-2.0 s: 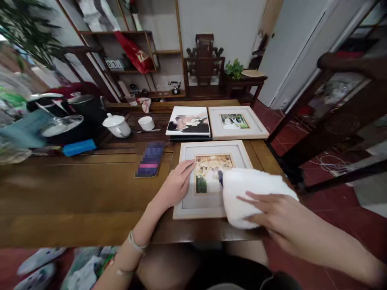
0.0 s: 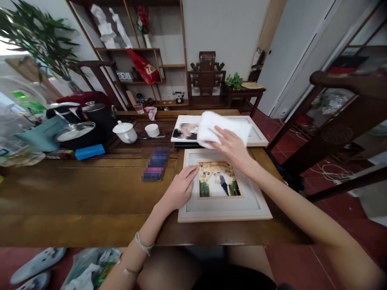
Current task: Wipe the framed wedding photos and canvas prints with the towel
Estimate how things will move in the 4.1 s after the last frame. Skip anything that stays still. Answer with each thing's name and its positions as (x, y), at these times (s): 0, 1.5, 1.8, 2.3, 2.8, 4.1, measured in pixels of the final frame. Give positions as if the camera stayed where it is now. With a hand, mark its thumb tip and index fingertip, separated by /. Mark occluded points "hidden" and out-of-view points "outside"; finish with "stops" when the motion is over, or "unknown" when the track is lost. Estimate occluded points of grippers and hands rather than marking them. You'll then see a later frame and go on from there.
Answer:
folded white towel: (223, 131) (233, 152) (229, 151) (225, 184) (226, 155) (222, 207)
right hand: (220, 145)/(206, 141) (236, 165)/(219, 164) (231, 164)/(214, 158) (233, 201)/(212, 204) (224, 170)/(209, 165) (230, 235)/(211, 233)

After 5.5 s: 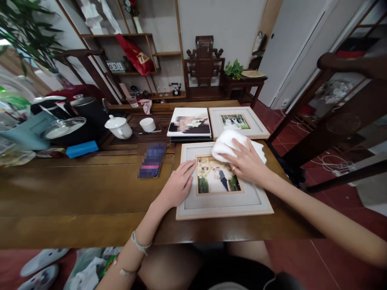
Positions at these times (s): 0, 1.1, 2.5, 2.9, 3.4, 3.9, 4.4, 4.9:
folded white towel: (237, 148) (228, 152) (234, 197) (223, 178) (237, 199) (232, 186) (261, 197) (242, 160)
right hand: (233, 164)/(218, 154) (239, 165)/(217, 163) (229, 224)/(212, 216) (210, 198)/(201, 192) (225, 226)/(220, 223) (220, 208)/(213, 205) (258, 215)/(248, 218) (239, 177)/(230, 177)

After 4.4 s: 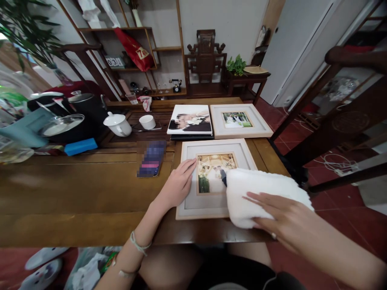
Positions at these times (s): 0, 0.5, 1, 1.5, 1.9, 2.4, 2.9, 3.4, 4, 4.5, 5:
folded white towel: (264, 198) (245, 159) (237, 153) (226, 188) (223, 163) (205, 145) (239, 147) (229, 157) (231, 161) (246, 151) (232, 195)
right hand: (262, 217)/(251, 220) (241, 177)/(231, 176) (236, 168)/(219, 162) (218, 218)/(204, 210) (218, 180)/(206, 176) (201, 156)/(192, 156) (243, 163)/(229, 163) (230, 173)/(216, 173) (231, 181)/(219, 179) (241, 167)/(229, 159) (211, 221)/(207, 215)

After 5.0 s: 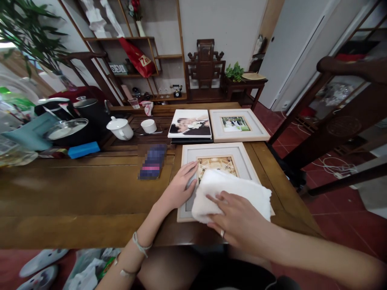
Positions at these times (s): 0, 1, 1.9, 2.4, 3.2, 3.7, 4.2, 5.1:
folded white towel: (230, 197) (234, 202) (219, 209) (240, 151) (242, 167) (239, 192) (227, 204) (214, 148)
right hand: (210, 222)/(206, 216) (231, 228)/(216, 223) (219, 242)/(202, 234) (250, 163)/(233, 162) (240, 185)/(224, 179) (235, 216)/(213, 205) (219, 235)/(206, 226) (215, 161)/(204, 161)

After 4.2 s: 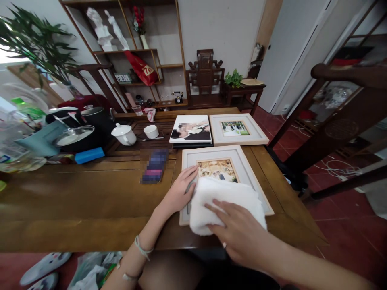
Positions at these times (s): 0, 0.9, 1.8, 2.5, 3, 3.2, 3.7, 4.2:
folded white towel: (227, 206) (214, 152) (235, 167) (247, 203) (238, 147) (241, 176) (238, 155) (237, 193)
right hand: (219, 237)/(207, 228) (215, 165)/(205, 165) (236, 183)/(218, 178) (257, 222)/(236, 228) (241, 160)/(227, 159) (242, 193)/(227, 194) (244, 167)/(229, 169) (239, 212)/(220, 214)

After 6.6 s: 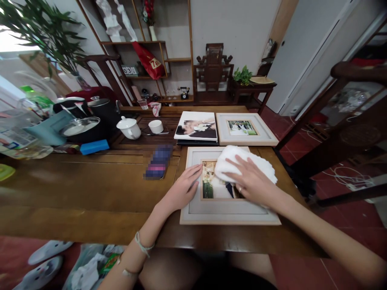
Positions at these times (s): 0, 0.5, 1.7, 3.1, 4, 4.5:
folded white towel: (244, 166) (236, 184) (265, 193) (252, 150) (229, 194) (218, 135)
right hand: (241, 182)/(222, 173) (234, 209)/(214, 200) (264, 214)/(244, 210) (261, 162)/(243, 152) (228, 219)/(213, 217) (224, 154)/(209, 151)

